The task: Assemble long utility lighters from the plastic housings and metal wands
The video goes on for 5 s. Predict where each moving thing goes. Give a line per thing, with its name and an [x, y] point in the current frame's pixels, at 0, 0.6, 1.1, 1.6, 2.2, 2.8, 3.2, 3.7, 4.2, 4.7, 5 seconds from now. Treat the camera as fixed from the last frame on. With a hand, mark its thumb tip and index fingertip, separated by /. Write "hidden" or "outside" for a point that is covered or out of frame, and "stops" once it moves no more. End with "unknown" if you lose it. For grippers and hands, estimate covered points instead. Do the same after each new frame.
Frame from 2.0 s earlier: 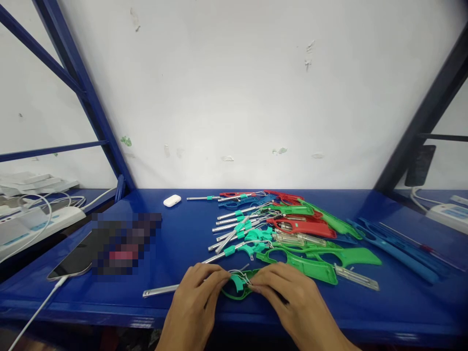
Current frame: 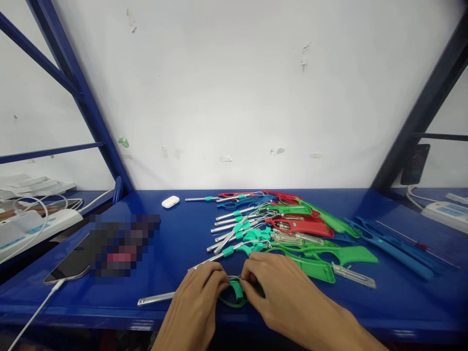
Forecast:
left hand: [222, 279]/[231, 284] [208, 285]/[229, 286] [218, 273]/[228, 286] [216, 278]/[229, 283] [210, 282]/[232, 282] [226, 282]/[233, 287] [219, 279]/[235, 286] [224, 276]/[232, 286] [224, 277]/[232, 288] [229, 278]/[233, 288] [228, 279]/[233, 289]
right hand: [247, 278]/[247, 291] [246, 278]/[246, 288] [246, 272]/[246, 288] [247, 274]/[245, 290] [248, 293]/[243, 289] [253, 283]/[247, 292] [251, 293]/[244, 283] [251, 292]/[246, 290] [249, 290]/[246, 285] [254, 287]/[250, 293] [251, 285]/[251, 288]

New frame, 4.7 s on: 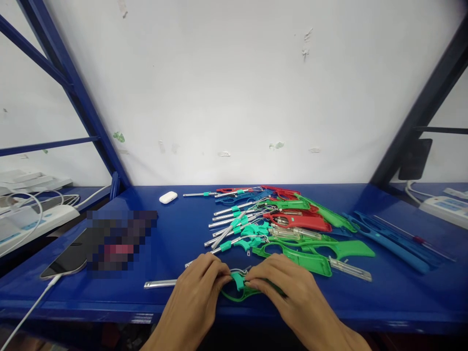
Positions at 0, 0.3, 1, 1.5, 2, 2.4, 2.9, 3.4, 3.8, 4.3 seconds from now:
left hand: [226, 273]/[230, 283] [225, 273]/[230, 283] [225, 274]/[231, 283] [226, 274]/[231, 282] [226, 275]/[232, 284] [222, 275]/[234, 279] [215, 279]/[237, 275] [230, 301]/[237, 280] [232, 298]/[238, 281] [236, 290]/[240, 282]
right hand: [250, 282]/[246, 287] [248, 280]/[247, 282] [246, 287]/[252, 276] [247, 286]/[255, 283] [248, 287]/[256, 292] [251, 285]/[253, 290] [254, 283]/[252, 290] [258, 299]/[246, 293] [255, 306]/[241, 287] [260, 297]/[238, 283]

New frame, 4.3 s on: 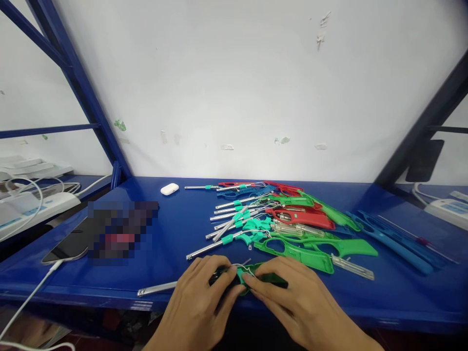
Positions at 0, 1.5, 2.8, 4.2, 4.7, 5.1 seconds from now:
left hand: [237, 283]/[241, 275] [212, 272]/[225, 262] [210, 271]/[220, 276] [208, 273]/[223, 265] [209, 274]/[223, 262] [210, 273]/[219, 260]
right hand: [260, 290]/[239, 276] [272, 280]/[238, 280] [273, 281]/[239, 282] [312, 244]/[302, 237] [321, 237]/[315, 236] [308, 232]/[299, 225]

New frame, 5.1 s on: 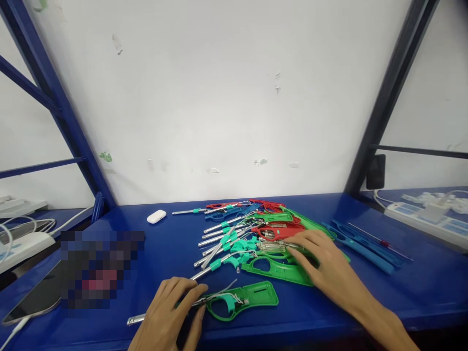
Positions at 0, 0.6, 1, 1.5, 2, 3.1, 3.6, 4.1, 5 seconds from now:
clear plastic fuel tank: [274, 247] [276, 242] [309, 219] [308, 224] [294, 231] [282, 236] [280, 237] [280, 238] [258, 253]
left hand: [200, 304]/[208, 288] [216, 268]/[226, 269] [236, 266]/[238, 270] [239, 267]/[236, 273] [226, 258]/[230, 266] [237, 266]/[234, 253] [236, 265]/[231, 257] [237, 261]/[231, 261] [228, 245]/[224, 252]
right hand: [289, 248]/[282, 242] [268, 234]/[269, 238] [298, 215]/[291, 217] [302, 219]/[293, 220] [286, 228]/[281, 229] [277, 233]/[268, 233] [275, 235]/[267, 235] [272, 236]/[266, 237] [247, 256]/[245, 253]

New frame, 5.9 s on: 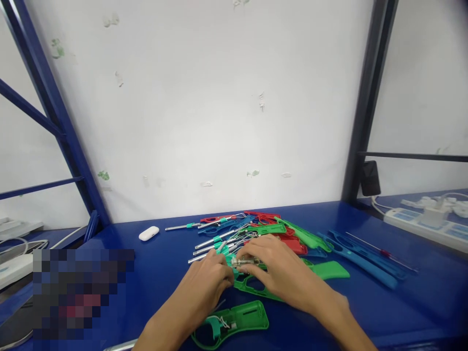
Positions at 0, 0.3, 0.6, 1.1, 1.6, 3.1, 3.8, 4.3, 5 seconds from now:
clear plastic fuel tank: [249, 263] [250, 264] [250, 261] [249, 261] [243, 266] [245, 267] [240, 273] [238, 275] [254, 267]
left hand: [226, 278]/[231, 291] [224, 277]/[228, 293] [221, 277]/[227, 288] [228, 277]/[230, 289] [225, 264]/[223, 271] [223, 258]/[203, 272] [224, 263]/[202, 283] [225, 265]/[194, 282] [219, 284]/[221, 287]
right hand: [239, 267]/[239, 269] [239, 267]/[238, 268] [239, 268]/[238, 267] [239, 266]/[240, 268] [232, 275]/[231, 267] [235, 271]/[234, 270] [236, 272]/[245, 288] [234, 277]/[243, 294] [250, 270]/[241, 270]

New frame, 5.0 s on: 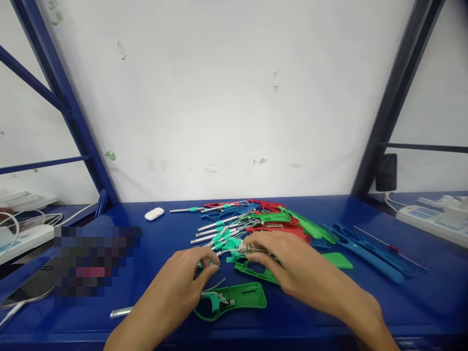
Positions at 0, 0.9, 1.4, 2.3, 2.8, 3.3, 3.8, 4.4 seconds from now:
clear plastic fuel tank: [254, 251] [248, 270] stops
left hand: [219, 264]/[221, 267] [218, 271]/[219, 279] [219, 272]/[225, 279] [221, 271]/[226, 280] [220, 270]/[225, 279] [220, 271]/[225, 280] [219, 272]/[224, 279] [220, 271]/[224, 284]
right hand: [250, 253]/[242, 253] [241, 273]/[238, 276] [238, 272]/[238, 279] [238, 273]/[239, 277] [239, 273]/[240, 279] [240, 274]/[246, 284] [238, 271]/[243, 280] [240, 271]/[244, 280]

